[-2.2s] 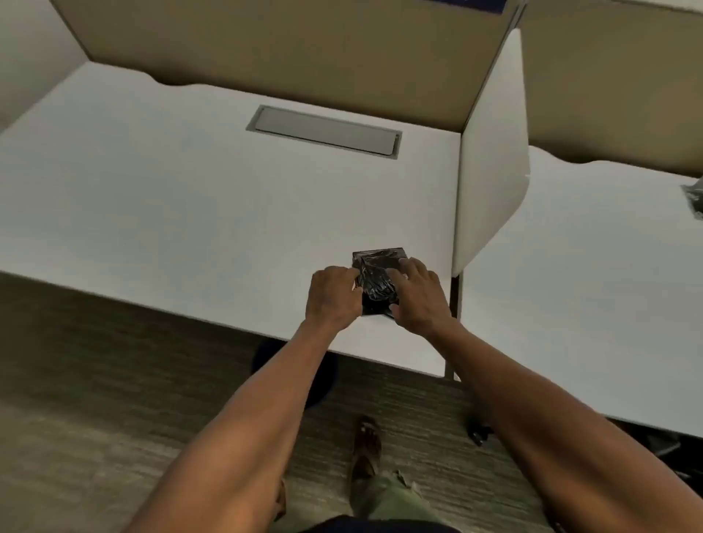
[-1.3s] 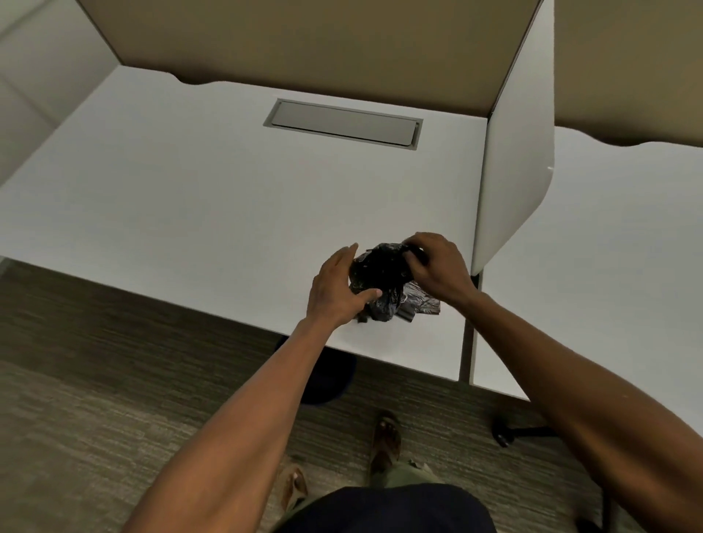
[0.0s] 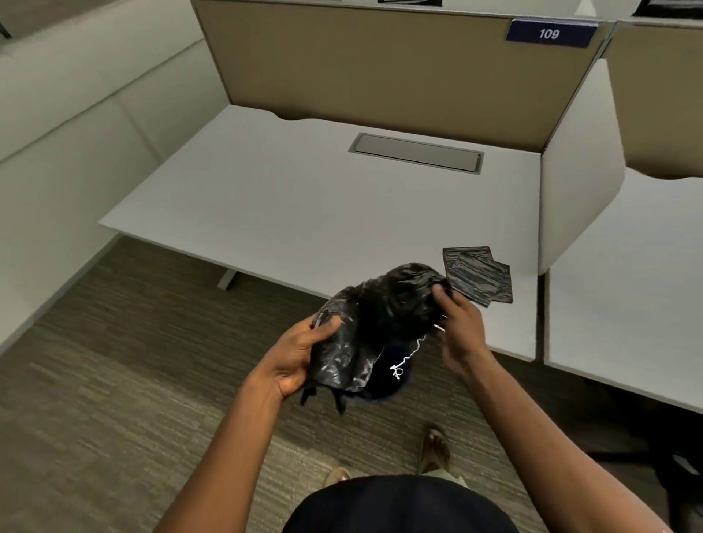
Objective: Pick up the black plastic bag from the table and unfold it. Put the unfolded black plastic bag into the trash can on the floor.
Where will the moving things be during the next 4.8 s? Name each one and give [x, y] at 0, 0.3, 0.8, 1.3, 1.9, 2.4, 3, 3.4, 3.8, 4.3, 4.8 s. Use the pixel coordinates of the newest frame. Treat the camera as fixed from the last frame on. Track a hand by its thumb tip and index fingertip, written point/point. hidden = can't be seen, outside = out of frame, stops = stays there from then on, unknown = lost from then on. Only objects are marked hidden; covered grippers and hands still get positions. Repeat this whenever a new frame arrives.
black plastic bag: [373, 319] [354, 347] [317, 391] [322, 380] [350, 385] [375, 396] [363, 397] [372, 393] [376, 393] [381, 385] [380, 373]
left hand: [342, 320]/[353, 316] [299, 340]/[317, 334] [323, 352]/[334, 362] [319, 383]/[298, 349] [285, 373]/[292, 356] [306, 363]/[319, 349] [351, 386]/[363, 382] [352, 386]/[343, 375] [335, 394]/[340, 385] [330, 373]/[334, 369] [334, 353]/[336, 349]
right hand: [430, 289]/[422, 289] [453, 338]/[446, 339] [320, 384]/[321, 376] [353, 367]/[341, 374] [392, 384]/[387, 384] [411, 386]/[406, 383] [380, 381]/[382, 365] [396, 368]/[389, 363] [419, 390]/[410, 382] [425, 363]/[420, 358] [424, 338]/[415, 349]

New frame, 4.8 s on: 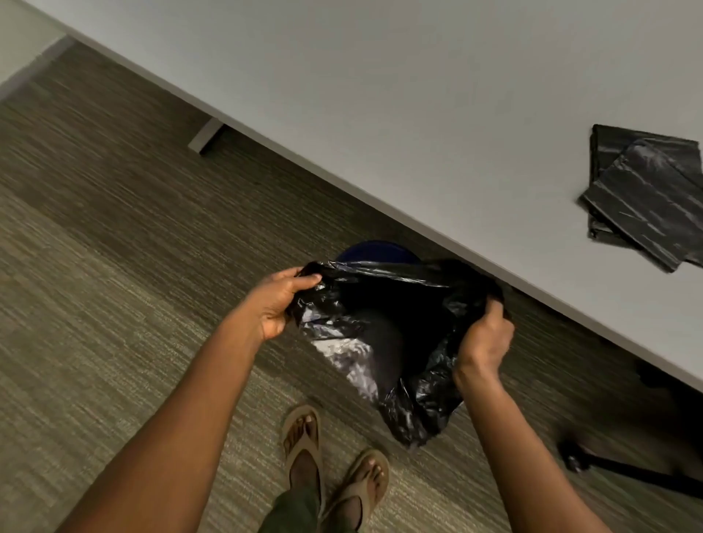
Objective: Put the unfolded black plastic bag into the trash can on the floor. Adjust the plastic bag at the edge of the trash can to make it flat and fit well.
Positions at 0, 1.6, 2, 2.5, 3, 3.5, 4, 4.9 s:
black plastic bag: [395, 339] [378, 281] [379, 278] [376, 276] [373, 283] [377, 296] stops
right hand: [493, 297]/[470, 313] [408, 263]/[410, 248] [409, 248]/[418, 251] [427, 255]/[430, 260] [421, 302]/[432, 282] [431, 338]/[435, 309] [414, 337]/[426, 318] [435, 315]/[424, 320]

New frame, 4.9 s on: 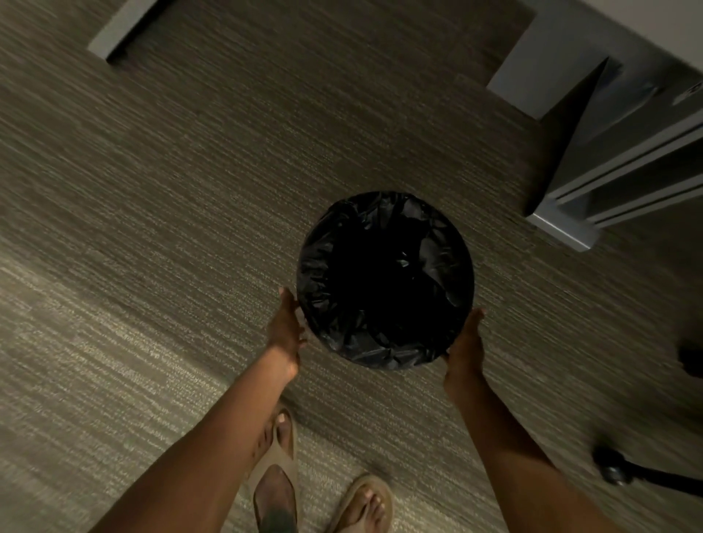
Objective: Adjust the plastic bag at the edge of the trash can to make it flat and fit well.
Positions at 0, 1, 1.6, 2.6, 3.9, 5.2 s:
black plastic bag: [386, 279] [385, 283] [386, 279] [386, 280] [385, 279] [244, 192]
round blue trash can: [386, 281] [384, 282] [385, 281] [383, 282] [382, 281] [225, 194]
left hand: [282, 285]/[312, 298] [318, 308]/[320, 306] [270, 315]/[282, 322] [309, 346]/[351, 330] [299, 264]/[309, 255] [185, 244]/[183, 240]
right hand: [478, 306]/[452, 310] [479, 284]/[452, 281] [493, 258]/[477, 254] [428, 189]/[426, 207] [475, 264]/[463, 266] [321, 220]/[318, 229]

